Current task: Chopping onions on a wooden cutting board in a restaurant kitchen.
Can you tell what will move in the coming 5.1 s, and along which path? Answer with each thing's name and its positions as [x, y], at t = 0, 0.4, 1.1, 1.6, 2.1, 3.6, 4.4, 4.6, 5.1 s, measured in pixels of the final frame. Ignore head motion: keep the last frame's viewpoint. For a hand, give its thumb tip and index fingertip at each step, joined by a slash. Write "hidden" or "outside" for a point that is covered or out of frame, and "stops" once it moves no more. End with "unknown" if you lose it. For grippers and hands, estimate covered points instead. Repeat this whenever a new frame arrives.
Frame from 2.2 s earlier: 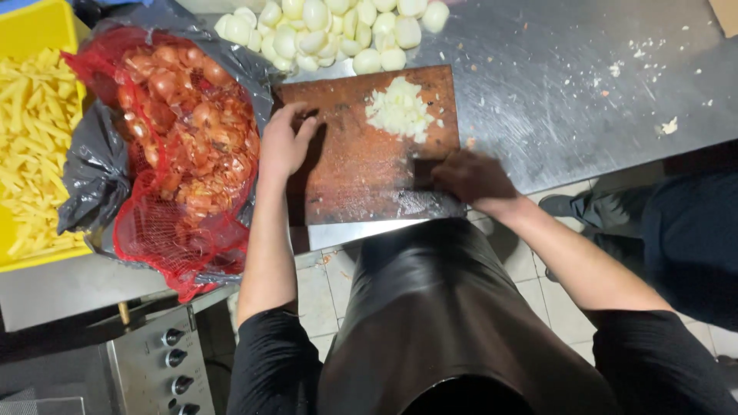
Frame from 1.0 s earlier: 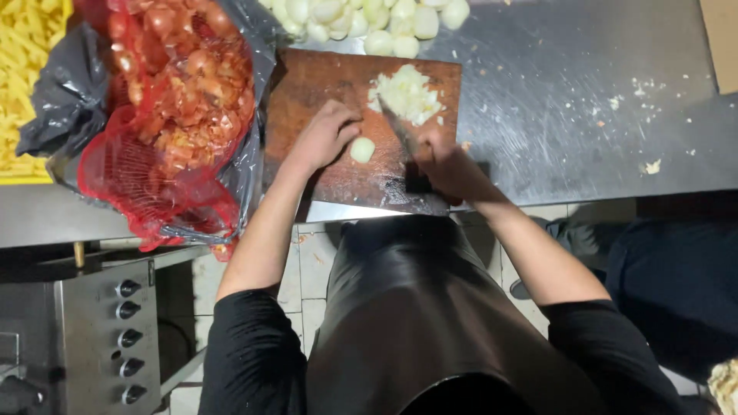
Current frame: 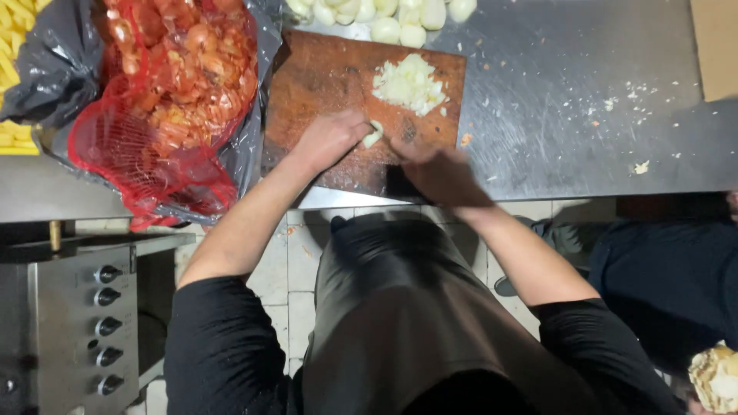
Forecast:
kitchen knife: [386, 139] [381, 151] [377, 155] [397, 124] [379, 129] [384, 140] [377, 132] [391, 121] [389, 91]
peeled onion half: [371, 134] [369, 139] [372, 130] [370, 128] [371, 136] [372, 129] [370, 118] [377, 106] hidden
left hand: [358, 139]/[362, 133] [358, 148]/[361, 139] [356, 143]/[360, 136] [371, 141]/[376, 117] [379, 142]/[371, 124] [373, 140]/[363, 126] [369, 137]/[361, 130] [371, 137]/[364, 132] outside
right hand: [404, 162]/[392, 140] [401, 169]/[385, 147] [401, 173]/[384, 138] [411, 152]/[408, 123] [403, 159]/[392, 142] [405, 165]/[392, 138] [395, 161]/[386, 137] [407, 152]/[398, 125] [409, 121]/[412, 106]

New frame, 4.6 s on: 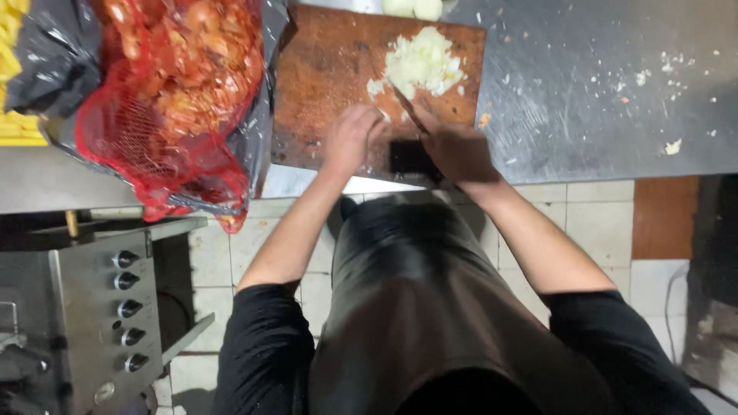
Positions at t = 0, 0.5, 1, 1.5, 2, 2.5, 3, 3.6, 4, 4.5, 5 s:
kitchen knife: [407, 108] [406, 76] [435, 73] [417, 115] [416, 124] [412, 131] [426, 107] [413, 130] [409, 129] [402, 112] [400, 124]
peeled onion half: hidden hidden [382, 90] [399, 119] [403, 119] [399, 110] [396, 115] [394, 124] [391, 125] [387, 115] [388, 119]
left hand: [386, 126]/[378, 120] outside [369, 80]/[368, 71] [383, 126]/[393, 118] [384, 128]/[395, 118] [385, 131]/[391, 123] [397, 128]/[401, 104] [401, 132]/[390, 116] [399, 133]/[390, 114] [394, 131]/[386, 115] [391, 128]/[382, 114]
right hand: [424, 141]/[415, 112] [426, 108]/[431, 92] [446, 107]/[458, 100] [441, 148]/[432, 120] [437, 152]/[430, 125] [434, 157]/[419, 127] [444, 143]/[440, 110] [429, 159]/[422, 128] [428, 162]/[420, 132] [424, 149]/[413, 125] [419, 151]/[406, 123]

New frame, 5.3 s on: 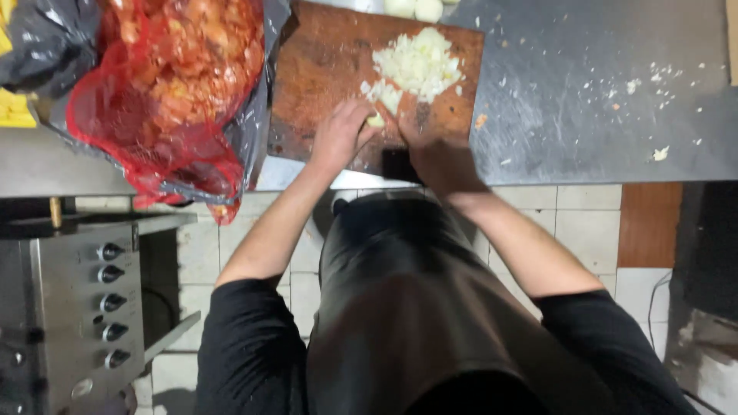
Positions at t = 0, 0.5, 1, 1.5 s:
kitchen knife: [390, 119] [383, 122] [411, 146] [385, 138]
peeled onion half: [376, 116] [384, 98] [396, 88] hidden
left hand: [379, 128]/[370, 116] [374, 128]/[368, 120] outside [380, 10]/outside
right hand: [415, 155]/[409, 141] [404, 152]/[393, 120] [422, 154]/[430, 139] [411, 149]/[424, 138]

